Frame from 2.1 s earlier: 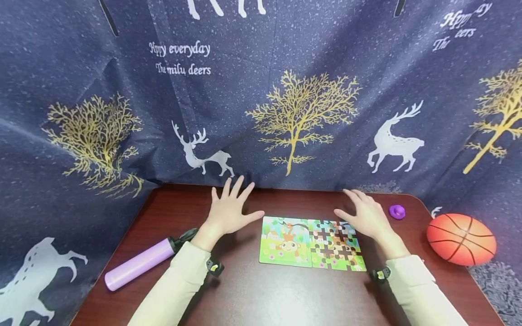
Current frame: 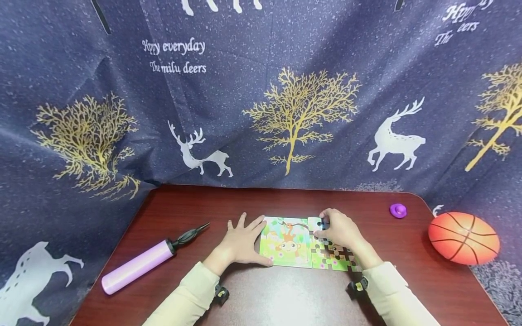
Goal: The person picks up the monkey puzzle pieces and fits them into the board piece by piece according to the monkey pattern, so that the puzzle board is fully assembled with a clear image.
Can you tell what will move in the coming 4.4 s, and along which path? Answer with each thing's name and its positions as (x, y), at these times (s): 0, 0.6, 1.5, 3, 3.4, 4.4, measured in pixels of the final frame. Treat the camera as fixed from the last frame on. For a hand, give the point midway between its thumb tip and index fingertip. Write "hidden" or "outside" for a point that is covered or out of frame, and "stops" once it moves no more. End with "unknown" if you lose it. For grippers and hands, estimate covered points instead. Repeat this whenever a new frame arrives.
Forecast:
green and blue corner puzzle piece: (315, 224) (315, 223) (315, 223) (277, 225) (271, 224) (271, 223)
right hand: (317, 227) (316, 226) (319, 225) (282, 223) (276, 222) (282, 220)

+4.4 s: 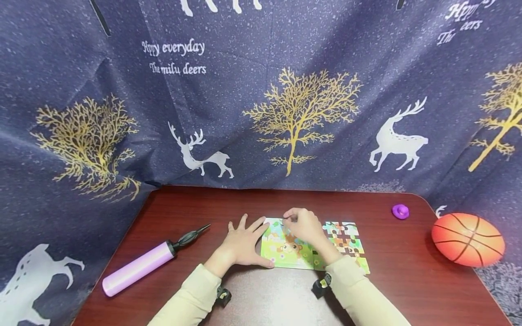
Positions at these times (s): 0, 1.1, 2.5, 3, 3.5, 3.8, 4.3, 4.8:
light blue edge puzzle piece: (333, 228) (332, 227) (330, 224) (327, 224) (321, 221) (310, 221) (290, 223) (285, 225)
right hand: (283, 221) (333, 228) (331, 226) (333, 224) (329, 220) (318, 220) (297, 222) (291, 223)

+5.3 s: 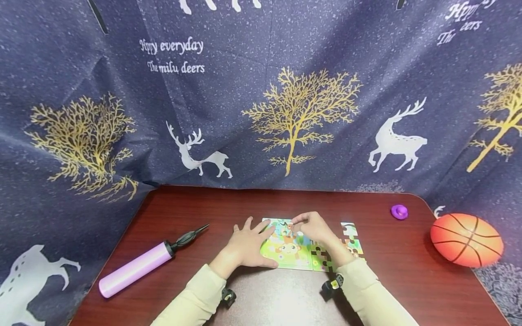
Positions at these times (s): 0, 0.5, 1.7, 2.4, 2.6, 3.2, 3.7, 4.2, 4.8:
corner puzzle piece with dark branch: (349, 229) (349, 229) (349, 229) (349, 229) (349, 229) (349, 228) (349, 226) (350, 225) (334, 223)
right hand: (291, 227) (290, 227) (290, 229) (323, 222) (340, 222) (349, 230) (349, 228) (352, 222) (338, 219)

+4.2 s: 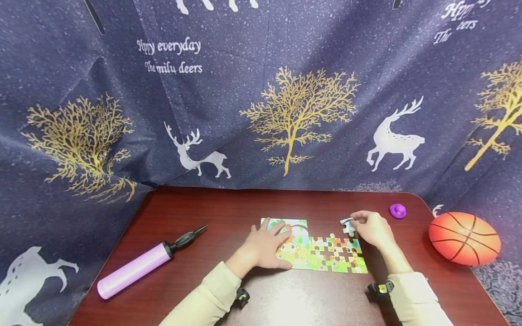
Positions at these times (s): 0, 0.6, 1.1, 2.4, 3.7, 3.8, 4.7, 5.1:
corner puzzle piece with dark branch: (348, 225) (333, 223) (308, 226) (299, 226) stops
right hand: (351, 222) (336, 218) (314, 222) (301, 225) (321, 246) stops

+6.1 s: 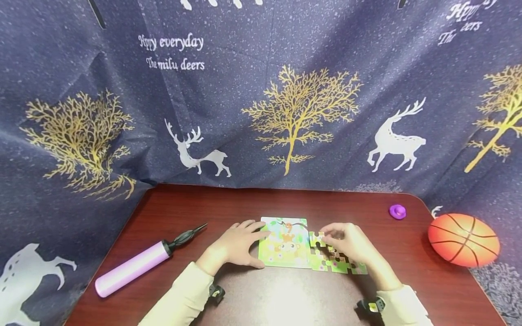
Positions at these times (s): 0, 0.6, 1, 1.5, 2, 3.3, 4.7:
yellow-green edge puzzle piece: (317, 239) (301, 236) (280, 241) (272, 240) stops
right hand: (321, 237) (308, 235) (286, 239) (277, 239) (277, 239) (292, 235) (335, 247)

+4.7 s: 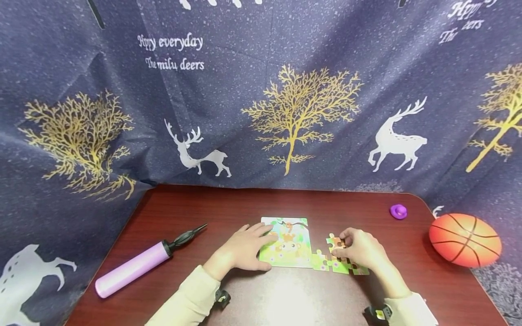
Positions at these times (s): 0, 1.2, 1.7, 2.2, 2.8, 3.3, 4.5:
orange monkey center puzzle piece: (335, 242) (333, 241) (327, 238) (305, 240) (287, 241) stops
right hand: (336, 248) (337, 238) (332, 234) (309, 235) (290, 236) stops

